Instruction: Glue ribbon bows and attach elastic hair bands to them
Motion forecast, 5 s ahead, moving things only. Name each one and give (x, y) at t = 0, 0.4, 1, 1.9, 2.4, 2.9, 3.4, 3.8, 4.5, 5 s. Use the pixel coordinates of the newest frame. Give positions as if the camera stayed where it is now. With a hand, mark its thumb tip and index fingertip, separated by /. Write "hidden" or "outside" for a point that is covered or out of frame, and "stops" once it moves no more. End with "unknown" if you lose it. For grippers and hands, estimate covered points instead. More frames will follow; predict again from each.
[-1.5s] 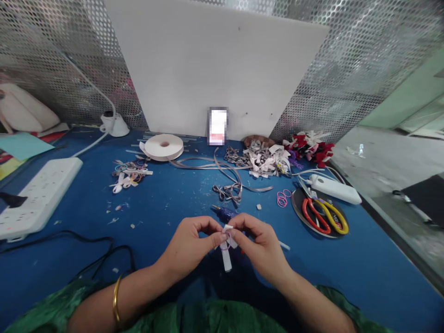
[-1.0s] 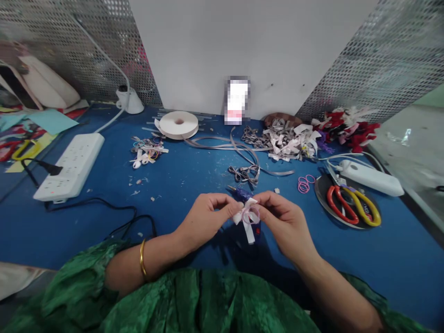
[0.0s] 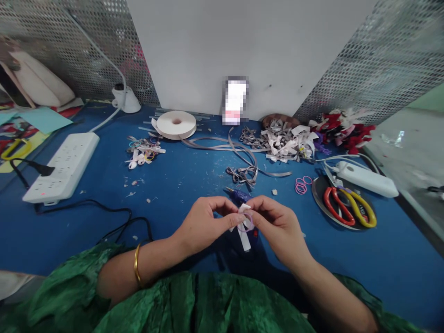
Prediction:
white ribbon bow with purple elastic band: (244, 220) (238, 214) (238, 217) (237, 211) (239, 212) (242, 213) (242, 212) (242, 214) (236, 194) (234, 195)
left hand: (245, 215)/(241, 220) (239, 208)/(235, 214) (240, 208)/(236, 219) (238, 204)/(234, 214) (238, 206)/(235, 210) (241, 209)/(238, 214) (242, 207)/(240, 211) (239, 213)/(237, 217) (237, 195)/(236, 195) (234, 197)/(234, 199)
right hand: (244, 211)/(245, 215) (243, 209)/(241, 213) (240, 209)/(241, 217) (312, 176)/(307, 168) (242, 211)/(239, 209) (243, 209)/(246, 217) (243, 209)/(245, 217) (247, 205)/(243, 196) (244, 191)/(243, 195) (243, 196)/(244, 186)

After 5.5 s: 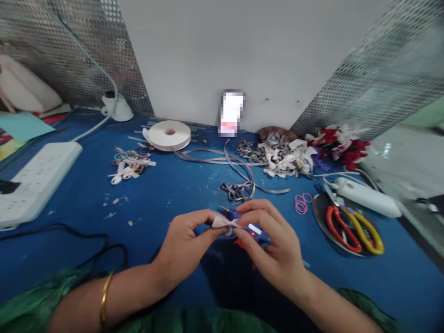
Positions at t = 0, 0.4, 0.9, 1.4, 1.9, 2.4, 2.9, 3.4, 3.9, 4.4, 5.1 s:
white ribbon bow with purple elastic band: (228, 225) (228, 226) (224, 228) (224, 227) (222, 229) (228, 235) (229, 237) (224, 237) (229, 247) (231, 246) (233, 246)
left hand: (228, 224)/(232, 228) (232, 228)/(233, 232) (231, 228)/(225, 240) (233, 227)/(224, 239) (235, 227)/(224, 239) (232, 221)/(230, 232) (236, 237)/(232, 237) (231, 233)/(227, 238) (235, 238)/(231, 241) (234, 238)/(233, 240) (236, 238)/(233, 238)
right hand: (240, 230)/(239, 228) (233, 234)/(236, 237) (226, 241)/(234, 243) (228, 238)/(237, 245) (225, 239)/(237, 248) (236, 228)/(242, 248) (236, 230)/(244, 251) (233, 234)/(236, 249) (233, 233)/(241, 253) (235, 231)/(242, 251) (235, 232)/(245, 253)

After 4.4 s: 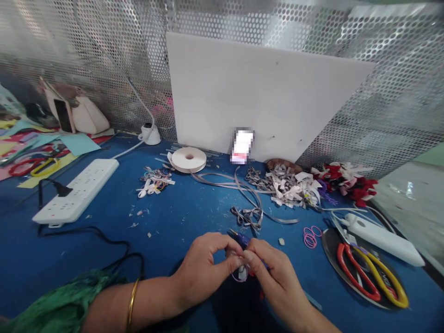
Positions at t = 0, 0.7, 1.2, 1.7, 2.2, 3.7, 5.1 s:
white ribbon bow with purple elastic band: (241, 266) (243, 267) (244, 254) (244, 253) (245, 248) (248, 268) (270, 270)
left hand: (244, 258)/(243, 262) (245, 258)/(243, 259) (236, 232)/(239, 244) (240, 244)/(241, 248) (240, 239)/(237, 244) (255, 266)/(240, 263) (279, 252)/(255, 260)
right hand: (245, 251)/(251, 273) (245, 252)/(254, 276) (254, 246)/(259, 267) (255, 245)/(251, 242) (268, 232)/(261, 231) (255, 267)/(258, 278) (281, 251)/(284, 273)

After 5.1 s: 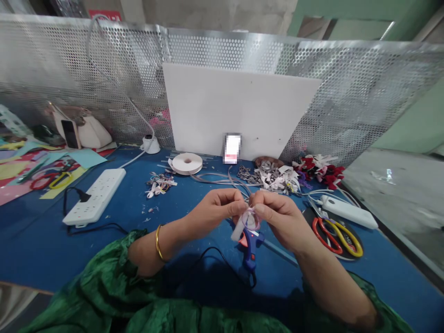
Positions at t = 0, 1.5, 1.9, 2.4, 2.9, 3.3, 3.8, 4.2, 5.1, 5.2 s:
left hand: (250, 204)/(239, 216) (255, 215)/(231, 219) (247, 213)/(228, 219) (249, 213)/(235, 222) (249, 211)/(237, 220) (246, 213)/(236, 220) (248, 212)/(237, 221) (243, 218)/(236, 223) stops
right hand: (253, 206)/(257, 221) (243, 202)/(248, 220) (243, 202)/(254, 225) (247, 201)/(258, 225) stops

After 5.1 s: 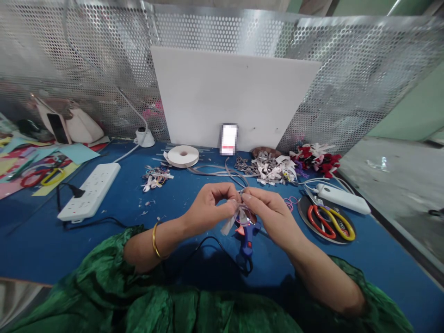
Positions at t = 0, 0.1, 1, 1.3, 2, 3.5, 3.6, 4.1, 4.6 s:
white ribbon bow with purple elastic band: (241, 213) (241, 212) (242, 214) (240, 214) (240, 205) (243, 209) (244, 209) (243, 192) (243, 191)
left hand: (239, 205)/(231, 210) (239, 206)/(232, 210) (238, 208)/(231, 212) (240, 205)/(231, 211) (239, 186)/(237, 195) (248, 196)/(243, 204) (252, 200)/(242, 206) (239, 184)/(243, 197) (243, 190)/(241, 199)
right hand: (242, 194)/(254, 215) (241, 194)/(254, 216) (240, 195)/(253, 216) (241, 195)/(253, 216) (245, 192)/(257, 215) (249, 191)/(259, 213) (247, 192)/(258, 214) (260, 191)/(263, 210) (269, 185)/(266, 177)

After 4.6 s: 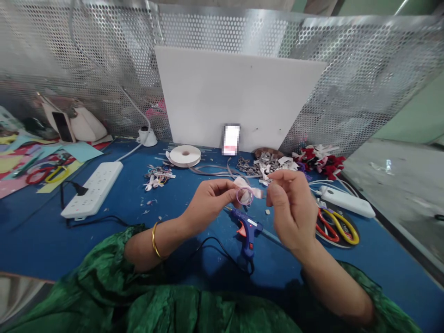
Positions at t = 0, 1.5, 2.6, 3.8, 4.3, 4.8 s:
white ribbon bow with purple elastic band: (246, 191) (161, 160) stops
white ribbon bow: hidden hidden hidden (266, 176) (274, 173) (228, 196)
left hand: (246, 191)/(243, 200) (238, 265)/(245, 258) (239, 262)/(241, 264) unknown
right hand: (272, 186)/(270, 178) (298, 207)/(300, 212) (253, 202)/(251, 203) (264, 183)/(263, 180) (273, 180)/(270, 176) (235, 228)/(229, 206)

